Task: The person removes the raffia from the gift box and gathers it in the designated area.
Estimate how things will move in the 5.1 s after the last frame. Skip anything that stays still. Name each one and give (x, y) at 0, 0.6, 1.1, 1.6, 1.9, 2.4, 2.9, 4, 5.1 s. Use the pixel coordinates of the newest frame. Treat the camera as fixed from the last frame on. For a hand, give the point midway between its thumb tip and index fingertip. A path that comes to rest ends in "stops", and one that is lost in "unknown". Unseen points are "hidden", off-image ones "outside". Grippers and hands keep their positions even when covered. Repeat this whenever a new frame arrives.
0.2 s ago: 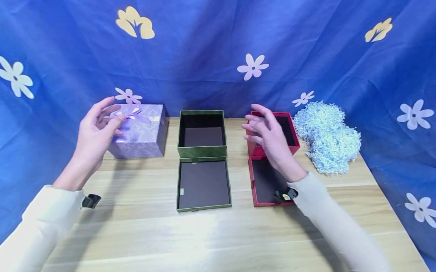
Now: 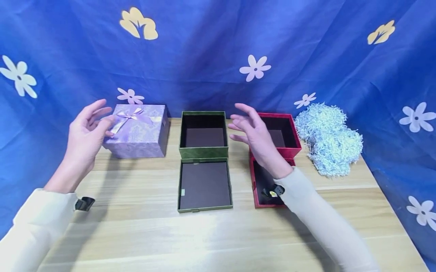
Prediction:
purple gift box lid: (136, 125) (136, 125) (136, 125) (131, 125) (130, 122) (126, 114) (122, 120) (89, 154) (115, 184)
left hand: (97, 109) (94, 117) (101, 115) (100, 115) (97, 113) (85, 109) unknown
right hand: (223, 112) (169, 113) (147, 116) (143, 119) (141, 117) (144, 112) (140, 124) (135, 147) (133, 183)

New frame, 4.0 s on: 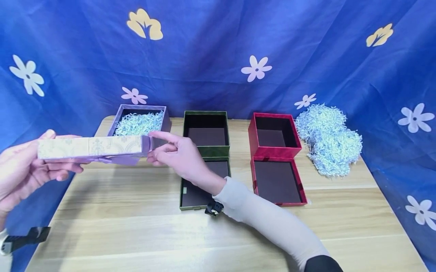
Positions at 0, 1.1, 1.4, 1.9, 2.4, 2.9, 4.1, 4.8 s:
purple gift box lid: (95, 149) (119, 179) (124, 181) (129, 181) stops
bunch of light blue raffia: (140, 125) (140, 125) (140, 125) (140, 125) (140, 125) (140, 125) (130, 128) (128, 127)
right hand: (139, 144) (136, 178) (137, 183) (140, 182) (135, 167) (122, 125) (113, 127) (110, 125)

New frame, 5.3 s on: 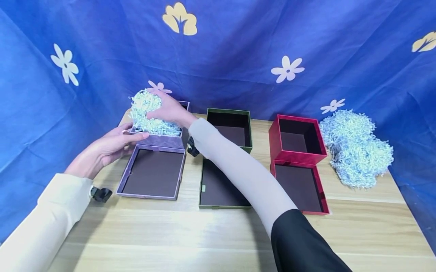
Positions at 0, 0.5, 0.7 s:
bunch of light blue raffia: (151, 113) (160, 102) (164, 97)
left hand: (127, 127) (130, 122) (131, 119)
right hand: (135, 102) (148, 81) (151, 75)

